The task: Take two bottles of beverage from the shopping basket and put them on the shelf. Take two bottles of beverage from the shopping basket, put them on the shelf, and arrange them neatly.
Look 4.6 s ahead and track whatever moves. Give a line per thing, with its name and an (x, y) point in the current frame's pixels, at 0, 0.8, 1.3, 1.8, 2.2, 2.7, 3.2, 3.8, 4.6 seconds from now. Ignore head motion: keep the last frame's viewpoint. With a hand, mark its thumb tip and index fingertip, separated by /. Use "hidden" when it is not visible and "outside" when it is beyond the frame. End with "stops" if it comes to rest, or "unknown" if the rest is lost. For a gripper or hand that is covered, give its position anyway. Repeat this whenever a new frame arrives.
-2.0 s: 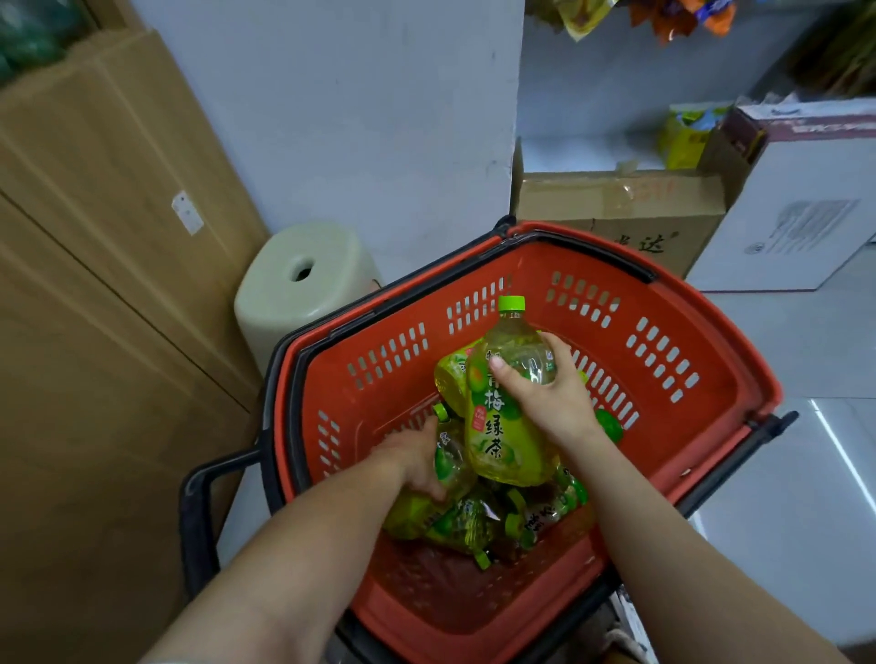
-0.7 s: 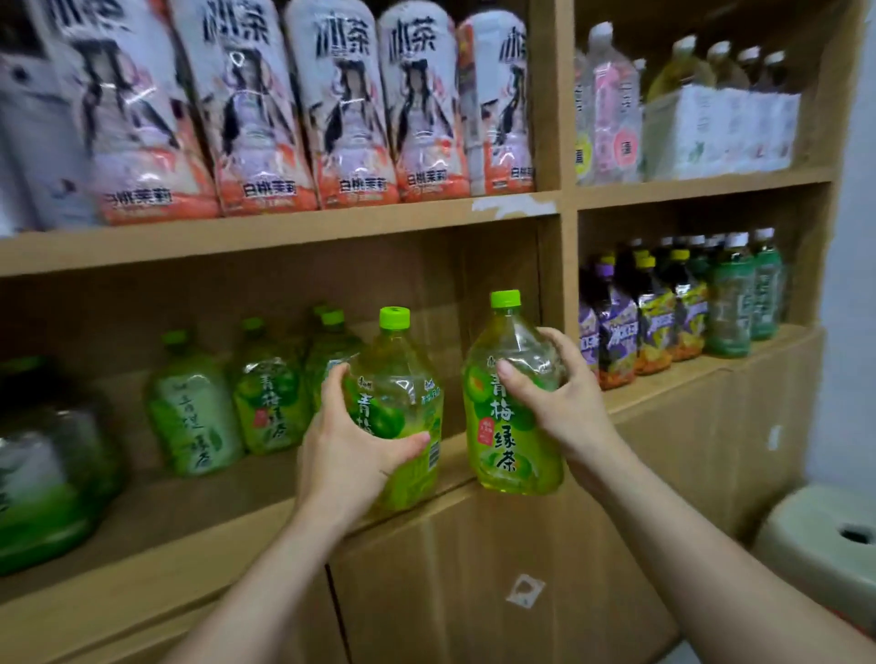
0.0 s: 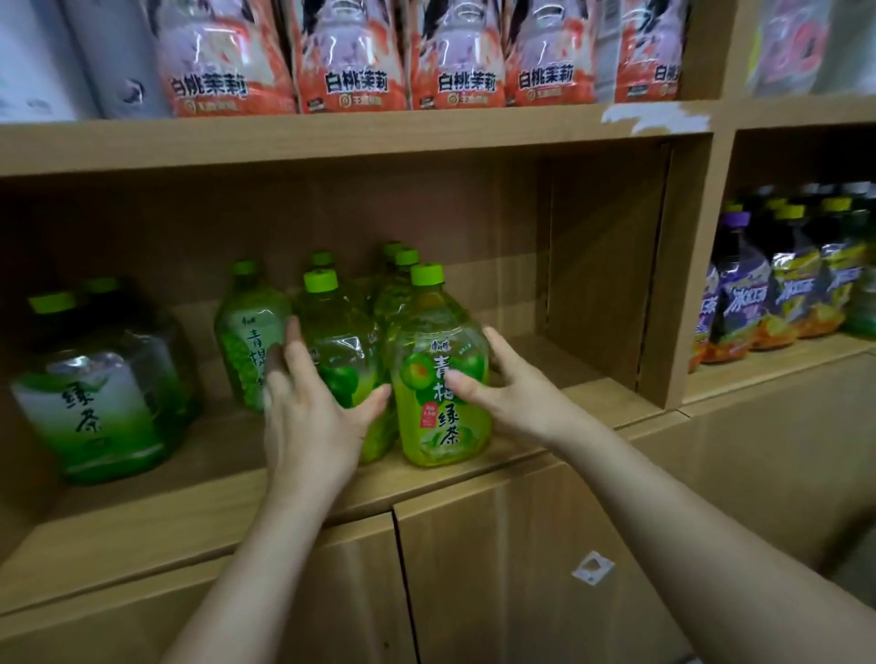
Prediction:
large green plum tea bottle: hidden outside outside outside outside outside outside outside (747, 425)
left hand: (383, 389)/(289, 321) outside outside outside outside outside outside outside (838, 557)/(688, 321)
right hand: (433, 382)/(466, 321) outside outside outside outside outside unknown

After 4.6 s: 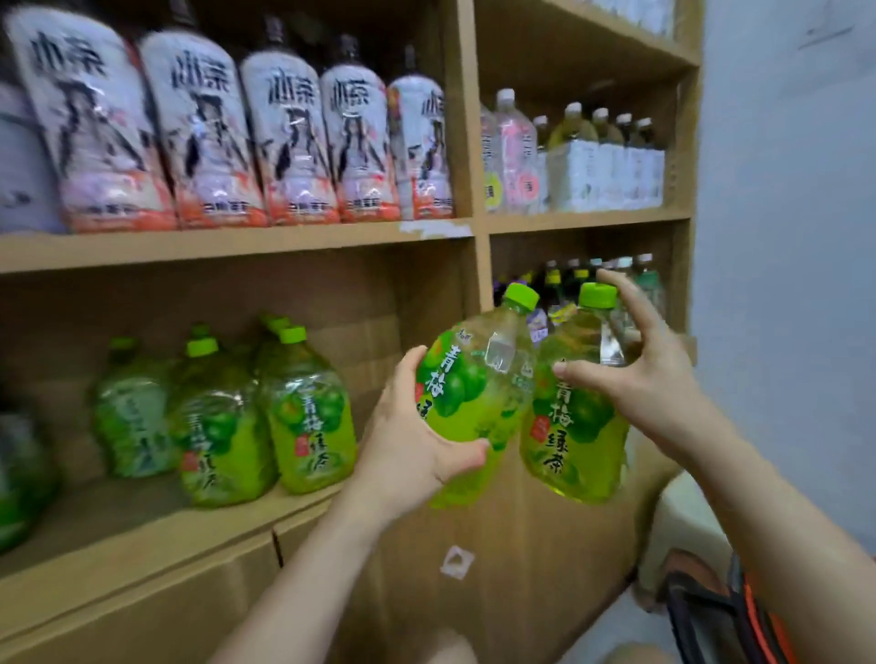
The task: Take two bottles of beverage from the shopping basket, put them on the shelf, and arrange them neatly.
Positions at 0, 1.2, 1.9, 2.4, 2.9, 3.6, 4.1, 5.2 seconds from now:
large green plum tea bottle: (307, 415) (307, 415) (302, 411) (298, 409) (239, 430) (121, 435) (117, 419) (134, 385)
large green plum tea bottle: (219, 427) (219, 427) (215, 411) (221, 397) (176, 377) stops
large green plum tea bottle: (579, 404) (395, 388) (395, 388) (395, 388) (395, 388) (395, 388) (395, 388) (279, 413)
large green plum tea bottle: (472, 400) (45, 496) (41, 482) (41, 482) (45, 478) outside (59, 489) (121, 454)
left hand: (495, 451)/(434, 345) (111, 519)/outside (259, 421)/(222, 352) (240, 422)/(222, 341) (118, 451)/(12, 384) (23, 496)/outside (76, 469)/(38, 464) (138, 461)/(43, 433)
right hand: (551, 373)/(592, 268) (257, 388)/(268, 319) (269, 427)/(274, 344) (273, 427)/(274, 345) (227, 455)/(203, 358) (107, 445)/(83, 364) (165, 421)/(126, 384) (240, 421)/(259, 338)

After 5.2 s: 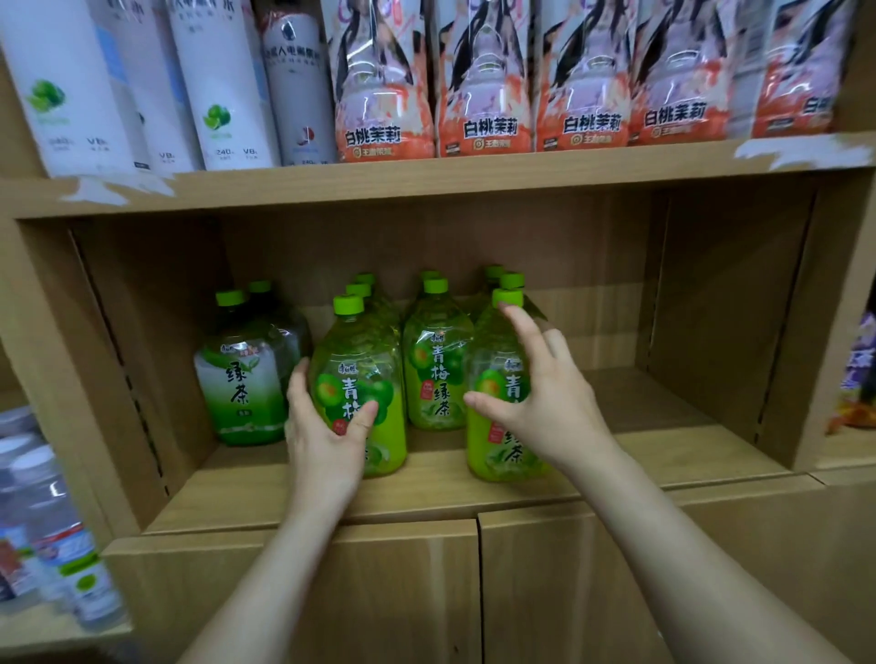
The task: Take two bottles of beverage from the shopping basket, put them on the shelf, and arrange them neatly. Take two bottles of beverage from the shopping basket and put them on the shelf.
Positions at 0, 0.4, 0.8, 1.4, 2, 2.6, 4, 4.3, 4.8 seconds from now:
large green plum tea bottle: (506, 393) (472, 391) (443, 384) stops
left hand: (371, 403)/(307, 359) (393, 409)/(312, 341) (395, 423)/(313, 346) (451, 448)/(476, 439) outside unknown
right hand: (466, 393)/(500, 300) (457, 399)/(496, 303) (432, 387)/(477, 315) (560, 457)/(539, 433) outside unknown

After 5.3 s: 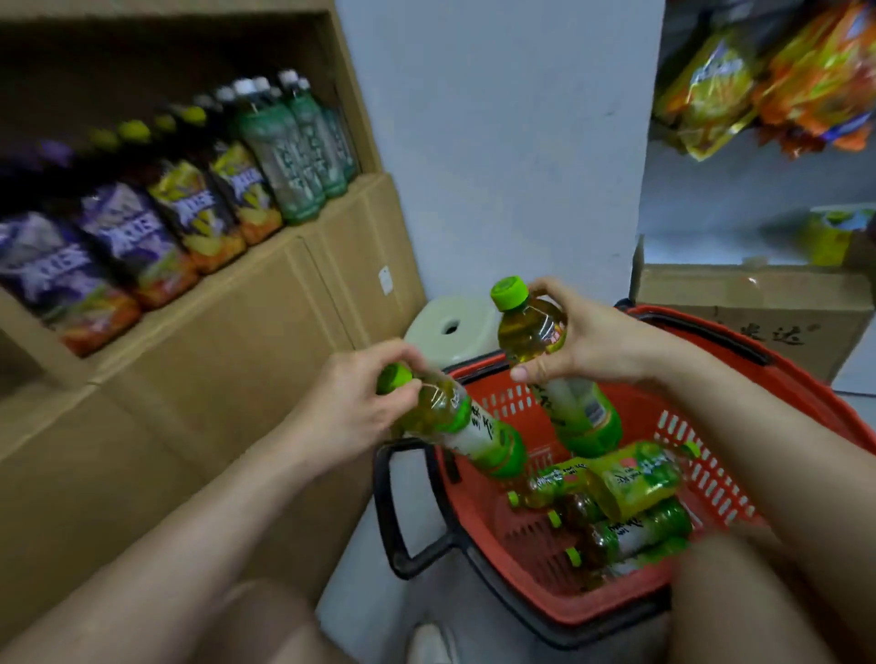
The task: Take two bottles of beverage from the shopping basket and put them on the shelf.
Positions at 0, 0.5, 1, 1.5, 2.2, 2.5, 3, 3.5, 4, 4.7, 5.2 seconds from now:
small green tea bottle: (558, 370) outside outside outside outside outside outside outside outside outside outside
small green tea bottle: (458, 422) outside outside outside outside outside outside outside outside outside outside
left hand: (420, 383)/(428, 379) outside outside outside outside outside outside outside outside outside (477, 420)/(506, 429)
right hand: (509, 379)/(513, 301) outside outside outside outside outside outside outside outside (92, 328)/(38, 325) (590, 421)/(578, 413)

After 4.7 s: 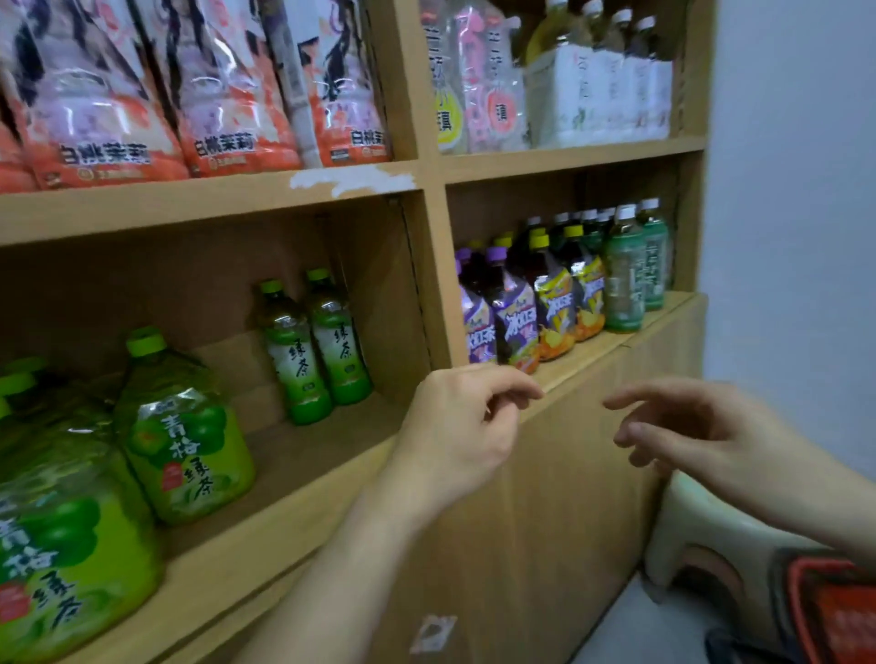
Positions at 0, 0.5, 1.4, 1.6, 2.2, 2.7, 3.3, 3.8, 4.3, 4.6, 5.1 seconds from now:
large green plum tea bottle: hidden outside outside outside outside outside outside (481, 493) (372, 436) (284, 466) (218, 486)
small green tea bottle: hidden outside hidden hidden outside outside outside (326, 430) (303, 365) (218, 403) (218, 403)
left hand: (504, 402)/(542, 397) outside outside outside outside outside (784, 429)/(785, 400) (326, 325)/(331, 310) (348, 358)/(343, 292) (237, 397)/(201, 320) (248, 552)/(206, 402)
right hand: (623, 438)/(600, 427) outside outside outside outside outside outside (453, 468)/(486, 369) (355, 417)/(387, 336) (261, 455)/(289, 365) (206, 482)/(229, 377)

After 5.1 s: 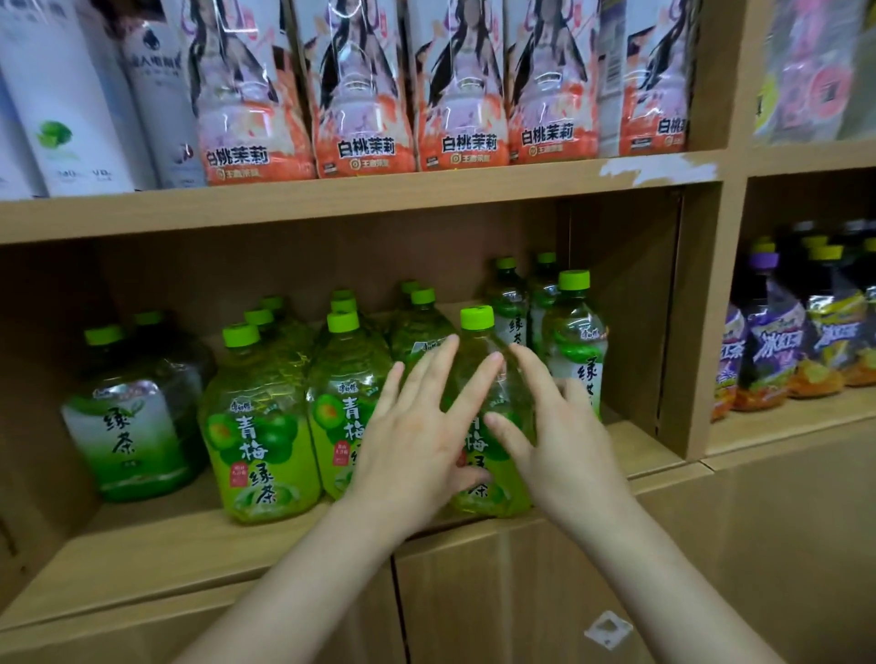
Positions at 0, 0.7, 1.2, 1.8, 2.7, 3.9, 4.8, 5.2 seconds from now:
large green plum tea bottle: (482, 418) (441, 396) (427, 400) stops
small green tea bottle: (575, 349) (575, 349) (620, 352) (599, 329) hidden hidden hidden outside
left hand: (492, 478)/(496, 348) (452, 470)/(462, 364) (599, 393)/(560, 375) (583, 359)/(554, 348) outside outside outside outside
right hand: (482, 411)/(509, 333) (558, 419)/(616, 367) (579, 429)/(599, 389) (856, 554)/(845, 496) unknown

